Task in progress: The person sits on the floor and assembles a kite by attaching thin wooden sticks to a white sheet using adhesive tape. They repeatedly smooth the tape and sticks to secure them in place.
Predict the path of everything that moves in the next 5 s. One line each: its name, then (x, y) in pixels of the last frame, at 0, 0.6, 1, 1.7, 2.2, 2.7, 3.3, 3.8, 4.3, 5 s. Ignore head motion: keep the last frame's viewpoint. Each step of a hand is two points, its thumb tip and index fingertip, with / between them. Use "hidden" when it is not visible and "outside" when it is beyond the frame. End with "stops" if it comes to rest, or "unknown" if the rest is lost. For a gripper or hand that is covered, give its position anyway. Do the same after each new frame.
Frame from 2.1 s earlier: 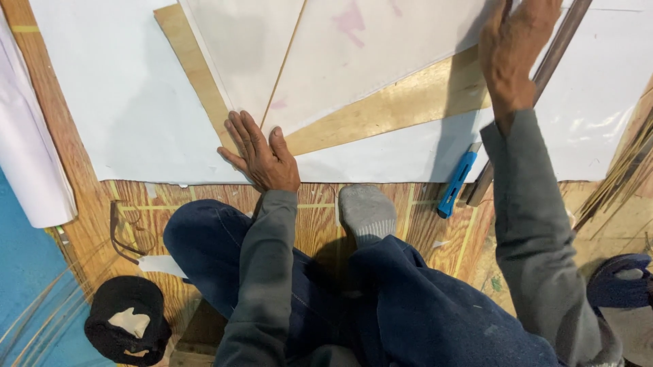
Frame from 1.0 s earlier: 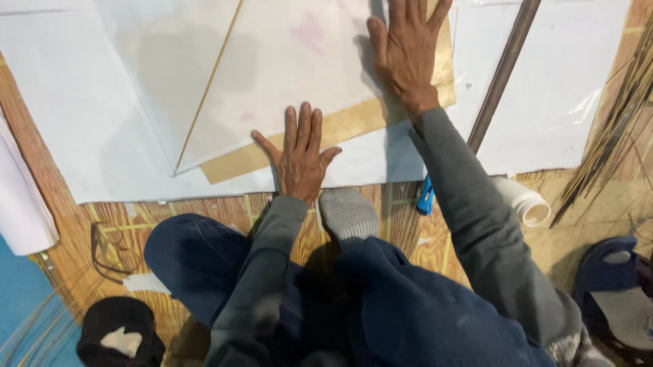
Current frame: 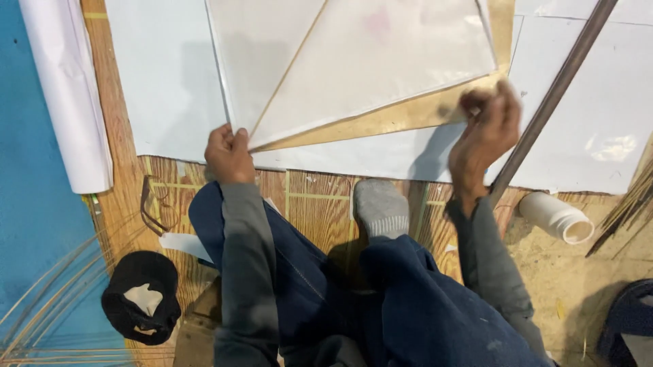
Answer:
white kite with thin wooden sticks: (332, 51) (382, 27) (387, 25) outside (354, 4) (366, 32) (351, 54) (347, 55) (342, 57) (342, 62)
left hand: (242, 129)/(232, 124) (281, 154)/(255, 119) (288, 159)/(258, 117) (194, 55)/(208, 9) outside (394, 152)/(404, 139) (359, 134)/(366, 159) (368, 146)/(351, 137) (384, 167)/(372, 156) (304, 95)/(299, 106)
right hand: (493, 93)/(497, 80) (444, 115)/(441, 94) (467, 85)/(463, 80) (525, 66)/(513, 40) (509, 93)/(499, 66) (450, 143)/(429, 114) (378, 154)/(389, 135) (372, 141)/(382, 130) (387, 133)/(394, 132) (422, 141)/(435, 123)

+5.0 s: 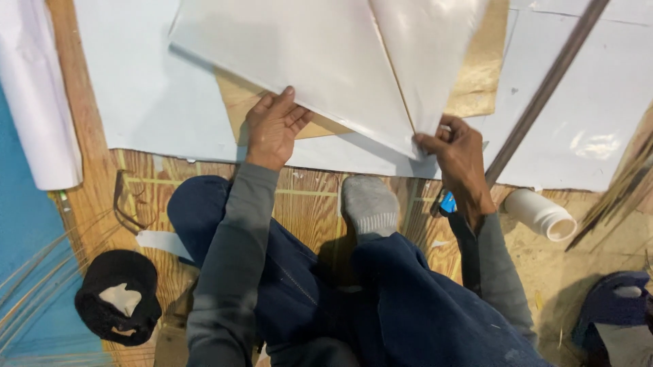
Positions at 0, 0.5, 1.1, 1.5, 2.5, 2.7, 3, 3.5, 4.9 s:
white kite with thin wooden sticks: (332, 56) (285, 37) (284, 18) (285, 8) (286, 5) (280, 3) (282, 7) (282, 11) (281, 19)
blue utility knife: (449, 202) (449, 202) (469, 171) (492, 167) (494, 69) (520, 70) (553, 76) (577, 67) (574, 71)
left hand: (292, 90)/(286, 101) (304, 104)/(305, 110) (400, 104)/(393, 118) (452, 59)/(473, 31) (435, 64)/(480, 40) (442, 61)/(480, 38) (437, 59)/(473, 42) (436, 68)/(469, 37) (255, 4)/outside
right hand: (413, 140)/(426, 121) (486, 92)/(507, 80) (449, 187)/(480, 170) (468, 181)/(507, 166) (464, 98)/(484, 76) (482, 100)/(509, 75) (509, 108)/(547, 85) (504, 85)/(536, 63) (480, 56)/(496, 36)

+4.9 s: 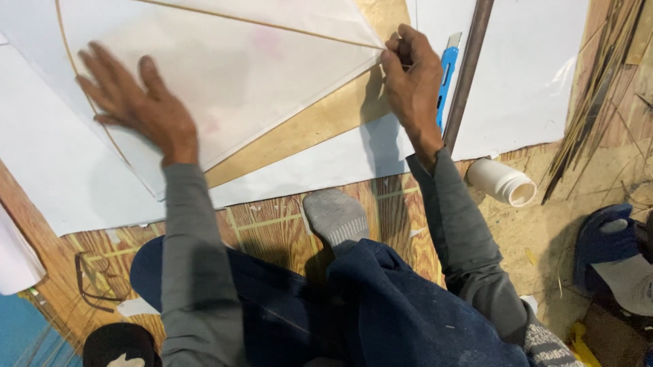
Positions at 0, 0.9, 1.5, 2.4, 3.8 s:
white kite with thin wooden sticks: (184, 66) (200, 79) (193, 83) (189, 84) (201, 86)
left hand: (150, 61)/(104, 46) (352, 98)/(352, 99) (349, 109)/(344, 110) (343, 106)/(331, 110) (285, 127)/(276, 140)
right hand: (388, 54)/(399, 29) (393, 84)/(406, 58) (390, 91)/(389, 70) (390, 86)/(419, 40) (326, 142)/(349, 96)

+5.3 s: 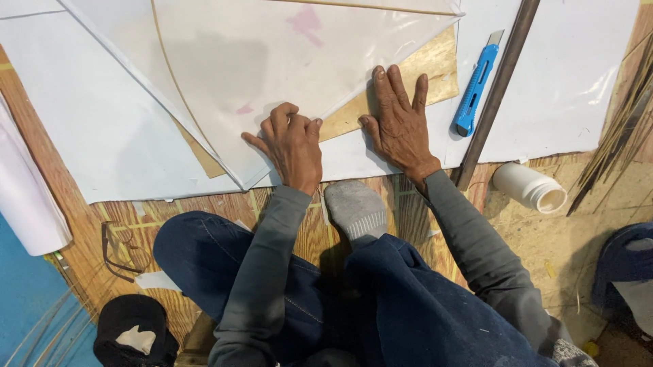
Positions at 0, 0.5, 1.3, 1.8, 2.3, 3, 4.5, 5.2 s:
white kite with thin wooden sticks: (250, 56) (249, 55) (262, 46) (265, 50) (259, 50) (264, 64) (275, 69) (273, 68)
left hand: (321, 124)/(313, 134) (311, 120)/(306, 135) (338, 99)/(327, 106) (311, 118)/(303, 128) (310, 129)/(300, 127) (287, 153)/(273, 135) (287, 149)/(283, 147) (282, 146)/(283, 147)
right hand: (359, 117)/(377, 75) (320, 153)/(319, 116) (350, 106)/(357, 62) (341, 114)/(345, 69) (374, 80)/(391, 24) (373, 80)/(396, 19) (316, 100)/(293, 84) (312, 98)/(334, 55)

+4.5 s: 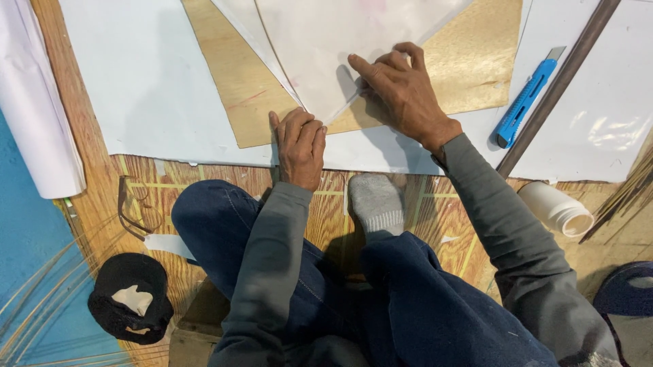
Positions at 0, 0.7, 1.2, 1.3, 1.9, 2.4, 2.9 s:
left hand: (324, 129)/(321, 126) (321, 125)/(322, 126) (319, 126)/(321, 124) (319, 126)/(321, 123) (317, 124)/(320, 124) (317, 124)/(314, 107) (315, 122)/(312, 104)
right hand: (367, 83)/(352, 60) (362, 79)/(398, 37) (424, 39)/outside (440, 27)/outside (332, 109)/(360, 71) (363, 81)/(408, 41) (430, 25)/outside

